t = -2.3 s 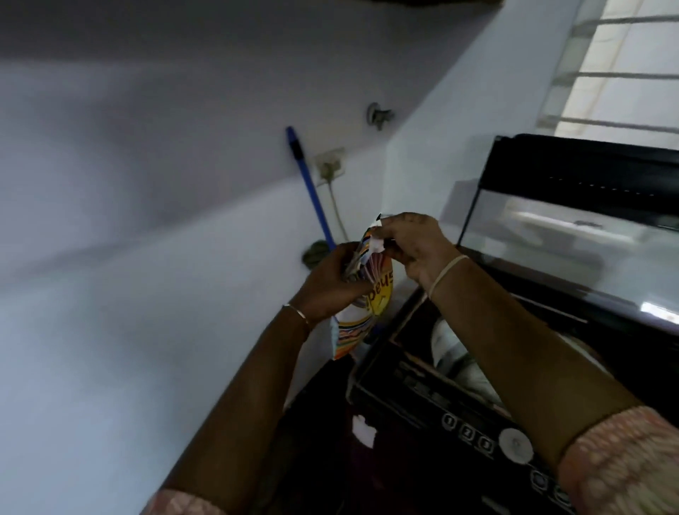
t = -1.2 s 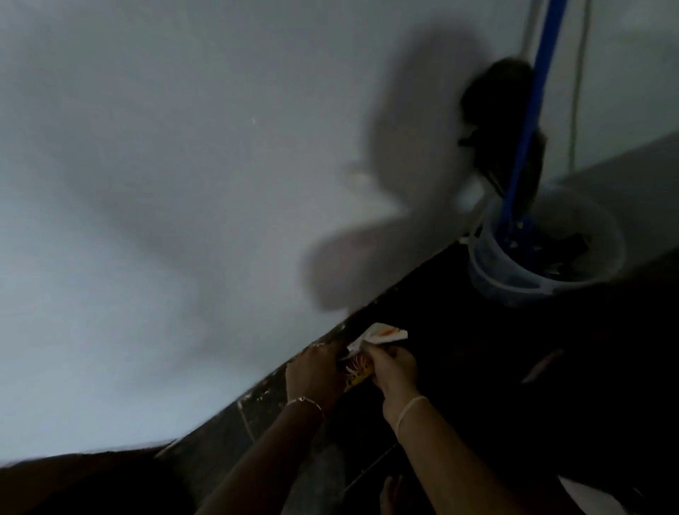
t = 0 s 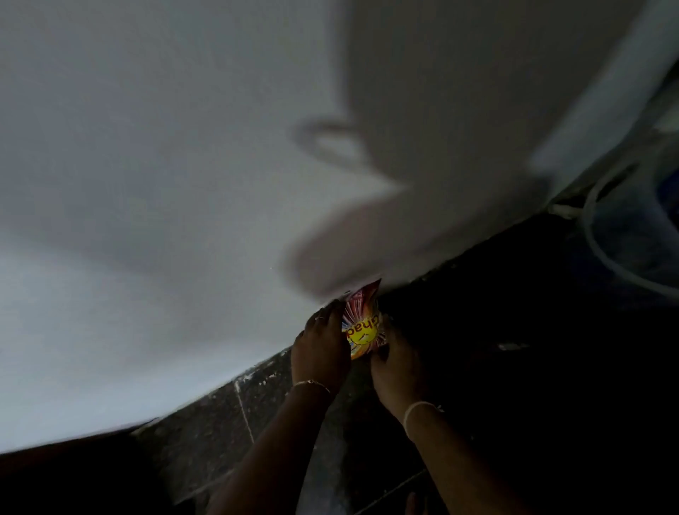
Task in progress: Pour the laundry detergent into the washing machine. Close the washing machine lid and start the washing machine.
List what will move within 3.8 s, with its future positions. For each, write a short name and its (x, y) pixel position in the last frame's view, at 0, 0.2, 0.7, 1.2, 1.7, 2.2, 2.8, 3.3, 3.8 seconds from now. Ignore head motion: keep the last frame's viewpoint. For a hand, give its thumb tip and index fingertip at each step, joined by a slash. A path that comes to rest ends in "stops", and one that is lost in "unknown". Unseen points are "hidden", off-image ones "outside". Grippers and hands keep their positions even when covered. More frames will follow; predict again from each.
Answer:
colorful detergent packet: (361, 322) (371, 314) (351, 297) stops
left hand: (342, 340)/(339, 302) (377, 339)/(364, 285) unknown
right hand: (376, 347)/(382, 312) (418, 361)/(436, 310) unknown

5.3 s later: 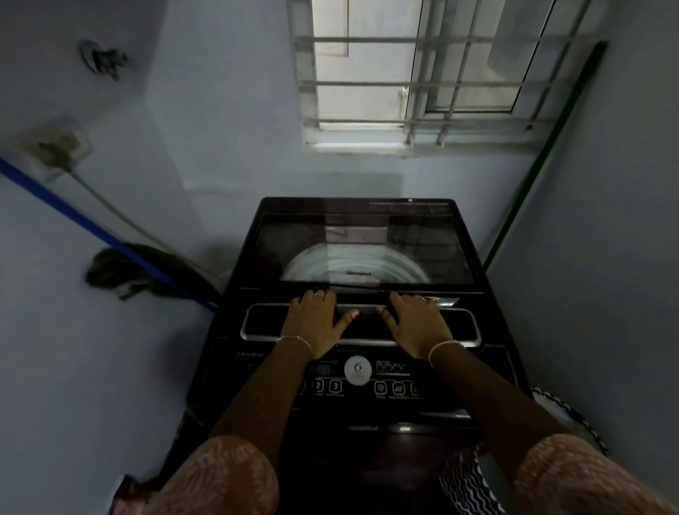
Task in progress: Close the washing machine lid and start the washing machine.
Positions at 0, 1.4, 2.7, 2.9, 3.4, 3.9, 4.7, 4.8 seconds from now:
glass washing machine lid: (359, 271) (365, 255) stops
left hand: (354, 310)/(331, 302) (88, 186)/(67, 143) (85, 164)/(73, 132) (88, 172)/(75, 139) (102, 177)/(84, 140) (107, 185)/(79, 142) (146, 177)/(103, 156) (161, 183)/(117, 160)
right hand: (382, 309)/(391, 302) (124, 186)/(124, 158) (111, 179)/(111, 155) (103, 175)/(104, 151) (111, 176)/(113, 152) (116, 179)/(117, 153) (163, 192)/(157, 155) (177, 203)/(169, 163)

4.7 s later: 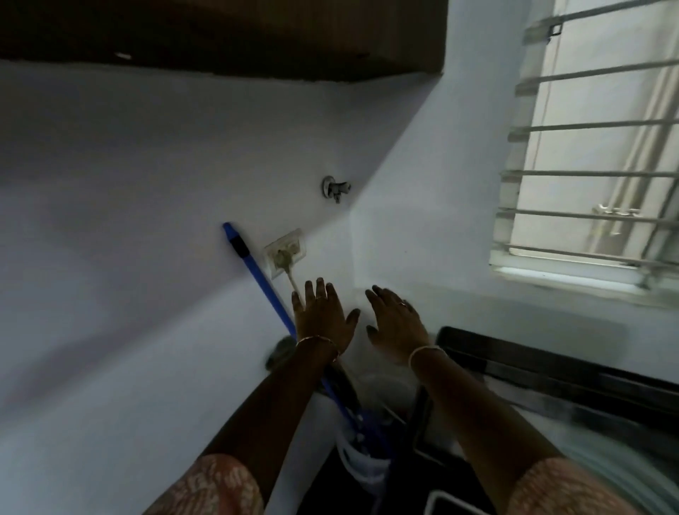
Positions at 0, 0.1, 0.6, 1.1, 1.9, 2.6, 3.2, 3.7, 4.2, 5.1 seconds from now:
left hand: (357, 305)/(327, 278) (374, 318)/(340, 288) (525, 493)/(470, 407) outside outside outside outside outside outside outside
right hand: (367, 322)/(370, 283) (383, 342)/(383, 298) outside/(522, 446) outside outside outside outside outside outside outside

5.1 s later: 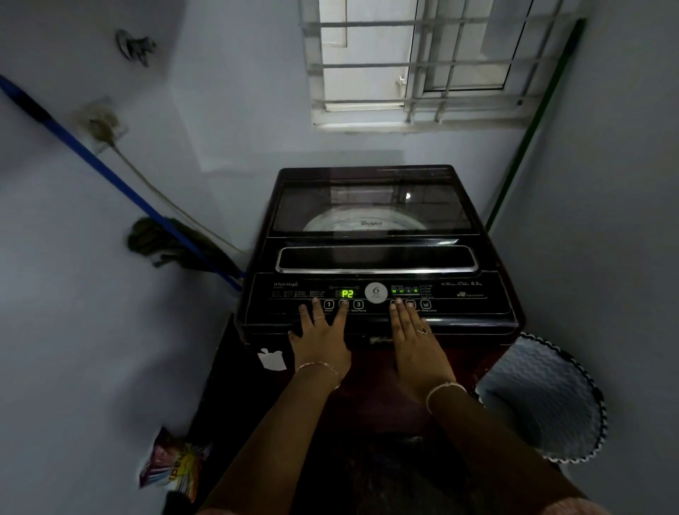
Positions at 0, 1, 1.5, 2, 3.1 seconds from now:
left hand: (345, 348)/(343, 297) (352, 350)/(358, 294) (360, 356)/(351, 296) (363, 346)/(336, 294) (366, 326)/(338, 284)
right hand: (395, 351)/(396, 302) (393, 356)/(397, 302) (413, 336)/(412, 301) (432, 333)/(431, 300) (430, 324)/(430, 303)

